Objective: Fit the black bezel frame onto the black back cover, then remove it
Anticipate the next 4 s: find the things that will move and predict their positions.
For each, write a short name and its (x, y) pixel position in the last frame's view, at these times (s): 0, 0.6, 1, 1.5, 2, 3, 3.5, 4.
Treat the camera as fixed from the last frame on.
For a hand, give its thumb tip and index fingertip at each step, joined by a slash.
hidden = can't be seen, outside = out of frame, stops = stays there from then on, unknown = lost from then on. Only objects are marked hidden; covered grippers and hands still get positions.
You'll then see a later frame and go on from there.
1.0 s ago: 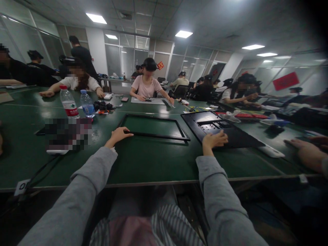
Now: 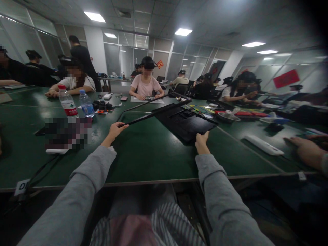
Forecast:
black rectangular bezel frame: (153, 109) (156, 119) (156, 122) (156, 123) (153, 123) (164, 122) (203, 122) (214, 123)
black back cover panel: (186, 122) (156, 124) (156, 124) (156, 124) (153, 124) (164, 123) (203, 123) (213, 126)
left hand: (130, 125)/(126, 124) (132, 129)/(128, 127) (135, 135)/(131, 132) (129, 127)/(125, 122) (121, 127)/(120, 125) (115, 125)/(114, 124) stops
right hand: (197, 133)/(209, 129) (191, 123)/(188, 125) (191, 131)/(190, 127) (190, 133)/(189, 128) (186, 133)/(187, 126) (191, 130)/(193, 125) (212, 138)/(225, 139) (217, 137)/(234, 132)

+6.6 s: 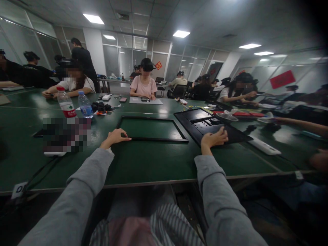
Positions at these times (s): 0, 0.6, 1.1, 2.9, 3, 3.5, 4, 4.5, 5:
black rectangular bezel frame: (150, 128) (151, 122) (151, 108) (151, 123) (151, 124) (151, 124) (151, 127) (170, 123) (211, 125)
black back cover panel: (210, 126) (210, 125) (172, 123) (151, 124) (151, 125) (151, 125) (151, 128) (170, 124) (211, 127)
left hand: (132, 139)/(127, 136) (129, 133)/(125, 133) (127, 128)/(122, 127) unknown
right hand: (211, 136)/(222, 129) (211, 138)/(228, 141) (188, 131)/(193, 123) (185, 132)/(184, 127) (185, 132)/(185, 127) (183, 132)/(184, 127) (180, 129)/(182, 123) (193, 132)/(197, 127) (217, 141)/(233, 144)

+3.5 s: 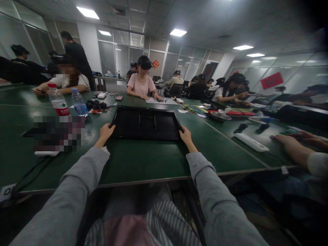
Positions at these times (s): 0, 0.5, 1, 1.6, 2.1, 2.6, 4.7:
black rectangular bezel frame: (147, 122) (147, 125) (166, 122) (206, 124) (204, 117) (202, 109) hidden
black back cover panel: (147, 123) (147, 126) (166, 122) (206, 125) (207, 126) stops
left hand: (114, 126)/(112, 126) (112, 125)/(110, 128) (108, 125)/(105, 121) (108, 127)/(106, 122) (109, 126)/(107, 122) (110, 127)/(110, 126) unknown
right hand: (179, 130)/(180, 125) (176, 128)/(178, 122) (189, 130)/(192, 125) (212, 139)/(226, 142) unknown

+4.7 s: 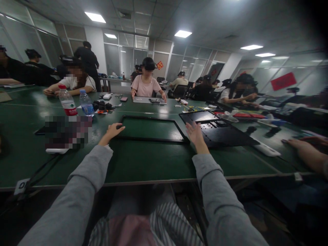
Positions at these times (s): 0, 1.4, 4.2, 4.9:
black rectangular bezel frame: hidden (154, 114) (144, 124) (142, 125)
black back cover panel: (215, 129) (177, 122) (144, 125) (142, 125)
right hand: (192, 124)/(188, 124) (190, 130)/(197, 123) (175, 130)/(177, 127) (175, 133)/(175, 127)

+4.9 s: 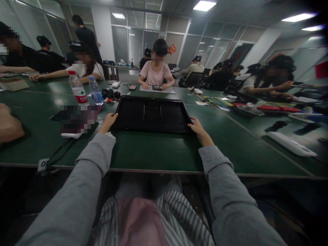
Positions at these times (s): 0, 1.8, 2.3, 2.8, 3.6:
black rectangular bezel frame: (152, 114) (246, 122) (215, 98) (163, 100) (151, 114)
black back cover panel: (152, 115) (244, 125) stops
right hand: (187, 124)/(188, 118) (225, 122)/(230, 113) (211, 118)/(220, 106) (200, 114)/(207, 107) (187, 124)/(187, 118)

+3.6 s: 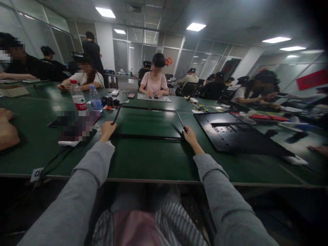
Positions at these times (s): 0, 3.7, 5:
black rectangular bezel frame: (149, 122) (152, 92) (155, 120)
black back cover panel: (236, 133) (180, 120) (155, 122)
left hand: (116, 124)/(115, 123) (125, 118)/(120, 120) (131, 130)/(128, 129)
right hand: (184, 132)/(183, 126) (194, 130)/(203, 121) (185, 128)/(185, 125)

